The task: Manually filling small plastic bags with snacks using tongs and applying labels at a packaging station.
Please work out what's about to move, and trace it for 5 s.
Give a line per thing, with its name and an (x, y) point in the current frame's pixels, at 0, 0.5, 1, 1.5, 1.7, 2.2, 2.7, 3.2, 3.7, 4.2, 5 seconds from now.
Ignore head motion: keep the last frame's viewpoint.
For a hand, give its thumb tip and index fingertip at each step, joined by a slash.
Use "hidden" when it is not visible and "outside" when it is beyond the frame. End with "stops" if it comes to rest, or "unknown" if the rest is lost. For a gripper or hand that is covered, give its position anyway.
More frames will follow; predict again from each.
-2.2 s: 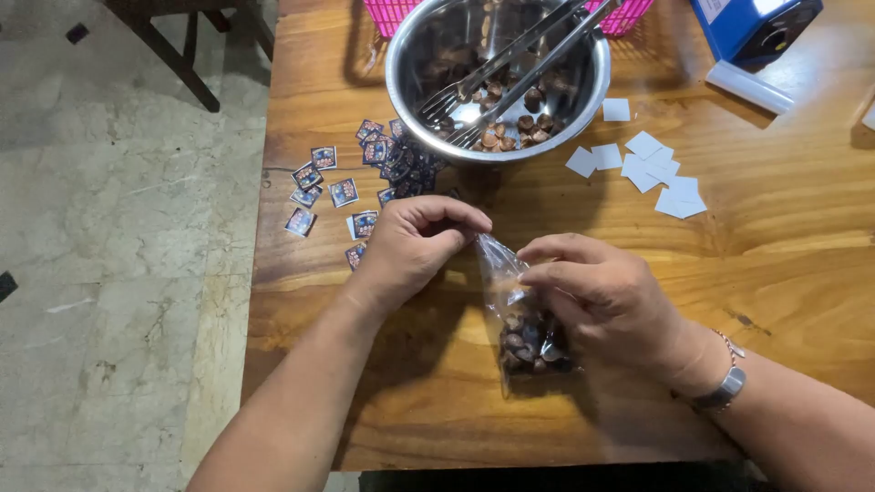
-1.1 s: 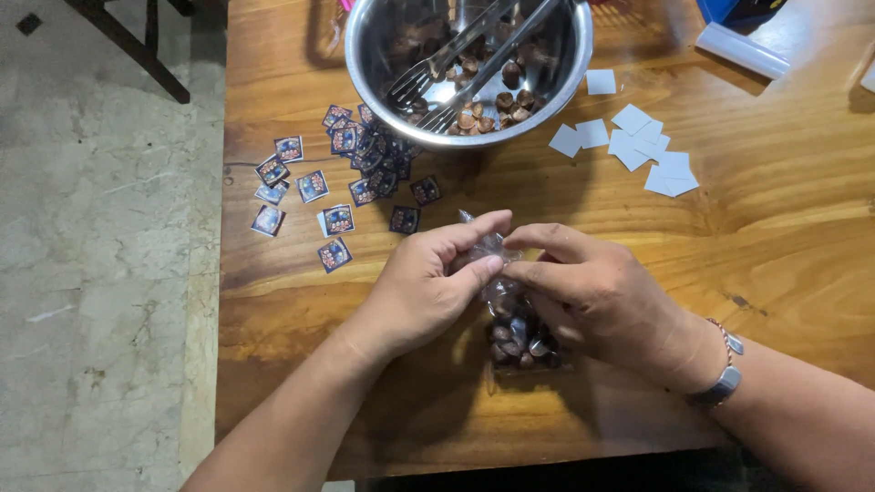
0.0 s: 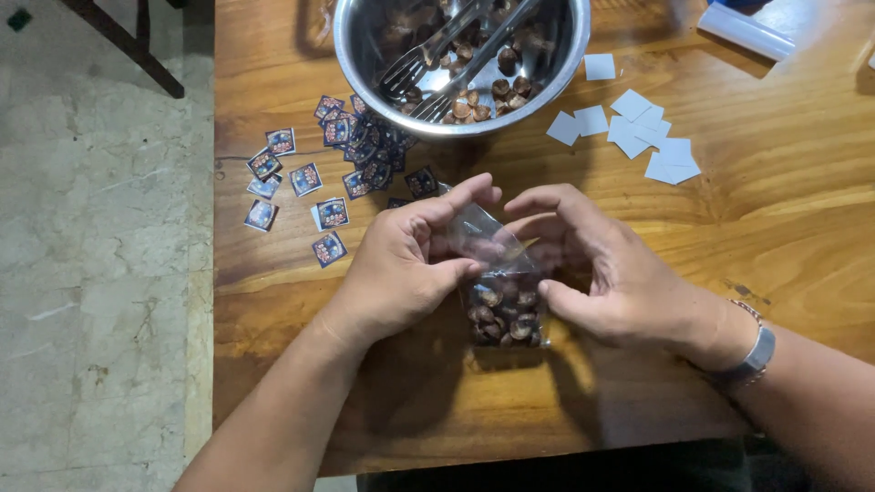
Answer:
small clear plastic bag of snacks: (503, 287) (504, 297) (504, 307) (507, 306) (504, 305) (507, 297) (507, 302) (513, 306) (510, 308) (508, 312) (508, 320)
left hand: (482, 268)/(490, 181) (472, 273)/(499, 195) (449, 278)/(510, 229) (465, 277)/(498, 167) (474, 262)/(494, 161) (482, 254)/(460, 205) (484, 259)/(503, 198) (484, 262)/(524, 201) (485, 267)/(492, 158) (482, 264)/(504, 262) (486, 264)/(498, 266)
right hand: (543, 287)/(508, 216) (521, 290)/(499, 222) (515, 286)/(497, 228) (514, 282)/(493, 227) (519, 282)/(497, 231) (520, 278)/(502, 212) (519, 294)/(499, 213) (526, 268)/(503, 207) (522, 268)/(496, 214) (520, 268)/(511, 266) (542, 272)/(519, 270)

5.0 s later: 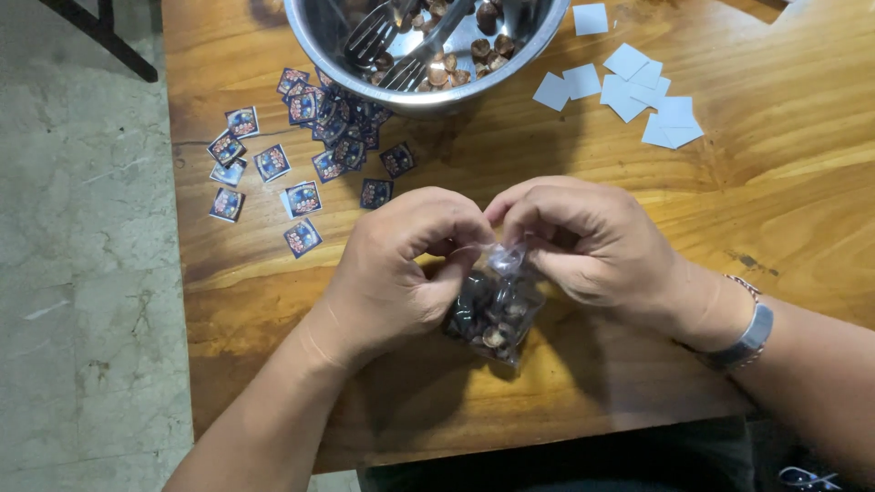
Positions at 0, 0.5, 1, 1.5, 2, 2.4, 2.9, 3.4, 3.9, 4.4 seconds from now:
small clear plastic bag of snacks: (496, 305) (497, 305) (490, 300) (493, 302) (489, 303) (492, 302) (491, 306) (486, 314) (490, 299) (485, 290)
left hand: (471, 245)/(483, 248) (467, 257)/(484, 258) (459, 248)/(484, 245) (469, 251)/(486, 255) (464, 255)/(500, 248) (456, 259)/(509, 247) (453, 267)/(504, 265) (458, 272)/(518, 263) (442, 258)/(513, 235) (449, 239)/(493, 241)
right hand: (533, 250)/(508, 251) (528, 246)/(502, 244) (524, 257)/(504, 242) (513, 247)/(512, 253) (507, 256)/(520, 259) (509, 253)/(500, 261) (507, 275)/(496, 267) (510, 281)/(493, 274) (514, 260)/(502, 262) (512, 267)/(502, 251)

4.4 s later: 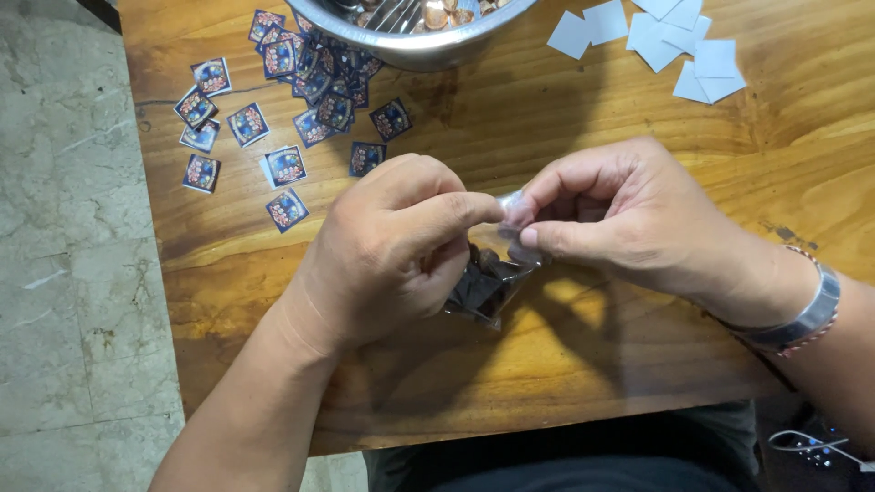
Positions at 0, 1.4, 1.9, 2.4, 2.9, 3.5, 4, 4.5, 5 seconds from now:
small clear plastic bag of snacks: (491, 269) (476, 257) (479, 268) (473, 284) (473, 283) (482, 285) (477, 275) (480, 273) (481, 254)
left hand: (451, 212)/(502, 214) (445, 203)/(480, 195) (474, 216)/(487, 205) (476, 217)/(483, 220) (473, 210)/(474, 222) (482, 216)/(485, 224) (474, 203)/(476, 209) (464, 214)/(496, 200) (475, 210)/(492, 161)
right hand: (521, 242)/(510, 225) (517, 228)/(508, 205) (518, 227)/(502, 208) (509, 237)/(492, 222) (514, 242)/(502, 198) (505, 229)/(501, 222) (508, 222)/(502, 182) (499, 253)/(520, 192) (526, 213)/(516, 213)

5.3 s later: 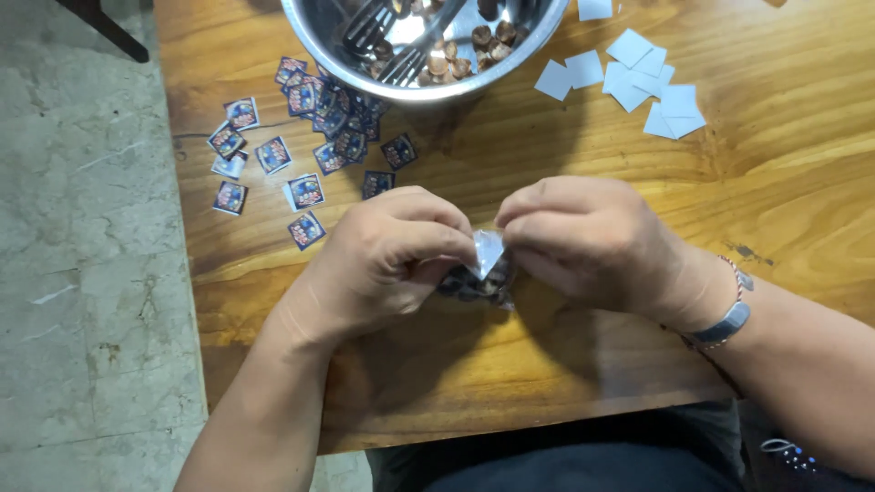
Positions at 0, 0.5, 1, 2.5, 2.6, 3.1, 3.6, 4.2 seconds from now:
small clear plastic bag of snacks: (480, 273) (474, 311) (467, 324) (468, 339) (468, 341) (459, 341) (458, 341) (474, 330)
dark printed square sticker label: (226, 139) (226, 139) (226, 139) hidden hidden hidden (452, 201) (507, 225)
dark printed square sticker label: (228, 164) (228, 164) (228, 164) (225, 170) (226, 170) hidden hidden (512, 231)
left hand: (466, 247)/(474, 259) (467, 330)/(463, 306) (460, 353)/(452, 333) (460, 366)/(455, 341) (459, 367)/(452, 342) (452, 370)/(438, 356) (450, 369)/(446, 342) (460, 355)/(455, 336)
right hand: (503, 238)/(509, 242) (511, 296)/(505, 299) (467, 218)/(434, 194) (250, 135)/(256, 143) (243, 138)/(253, 145) (173, 97)/(192, 125) (463, 210)/(478, 207) (515, 213)/(511, 212)

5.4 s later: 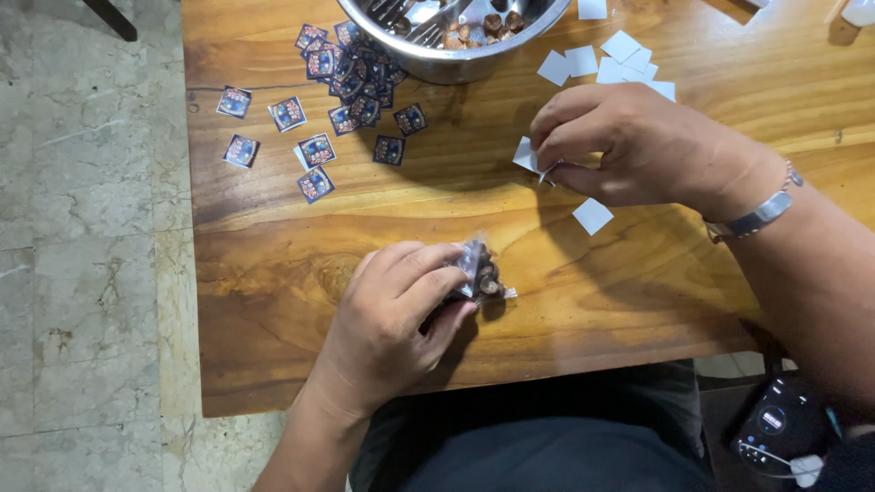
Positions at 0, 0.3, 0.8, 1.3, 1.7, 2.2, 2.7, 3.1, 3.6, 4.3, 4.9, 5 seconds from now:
small clear plastic bag of snacks: (477, 273) (469, 273) (472, 281) (472, 281) (472, 282) (475, 278) (497, 287) (498, 294) (494, 294) (504, 294) stops
dark printed square sticker label: (545, 174) (537, 165) (528, 188) (533, 185) (529, 174) (520, 196) (499, 217) (491, 235) (485, 196) (512, 148) (527, 240) (525, 242)
dark printed square sticker label: hidden hidden (533, 201) (535, 192) (538, 189) (512, 226) (476, 239) (474, 253) (486, 242) (503, 227) (516, 203) (516, 203)
left hand: (469, 297)/(461, 279) (475, 303)/(454, 278) (480, 318)/(458, 291) (480, 319)/(458, 292) (480, 318)/(459, 293) (476, 311)/(464, 292) (484, 282)/(486, 240) (479, 272)/(479, 262) (481, 282)/(482, 266) (492, 302)/(489, 262) (496, 297)/(490, 298) (495, 297)/(489, 299)
right hand: (550, 166)/(551, 174) (551, 160)/(539, 159) (540, 183)/(535, 185) (542, 172)/(542, 180) (532, 181)/(537, 169) (511, 218)/(515, 205) (504, 237)/(493, 223) (501, 244)/(489, 235) (489, 266)/(479, 194) (519, 233)/(510, 151) (533, 254)/(523, 232) (533, 258)/(520, 230)

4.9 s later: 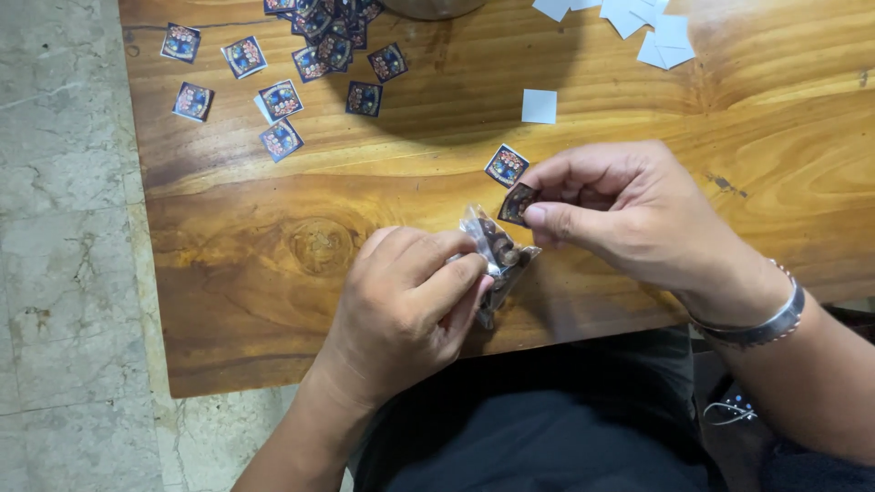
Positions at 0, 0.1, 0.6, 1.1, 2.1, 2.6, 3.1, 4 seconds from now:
small clear plastic bag of snacks: (498, 261) (498, 261) (496, 256) (487, 261) (491, 264) (501, 261) (478, 163) outside
dark printed square sticker label: (520, 204) (517, 206) (525, 264) (503, 277) (496, 264) (504, 265) (470, 185) hidden
left hand: (485, 268)/(478, 269) (484, 268)/(477, 270) (485, 269)/(480, 274) (486, 268)/(478, 274) (476, 271)/(479, 267) (524, 310)/(475, 200) (455, 217)/(471, 81) outside
right hand: (526, 219)/(515, 195) (526, 224)/(512, 192) (545, 260)/(550, 264) (508, 275)/(520, 260) (507, 251)/(519, 239) (677, 135)/(694, 131) (690, 187)/(693, 156) (604, 241)/(603, 213)

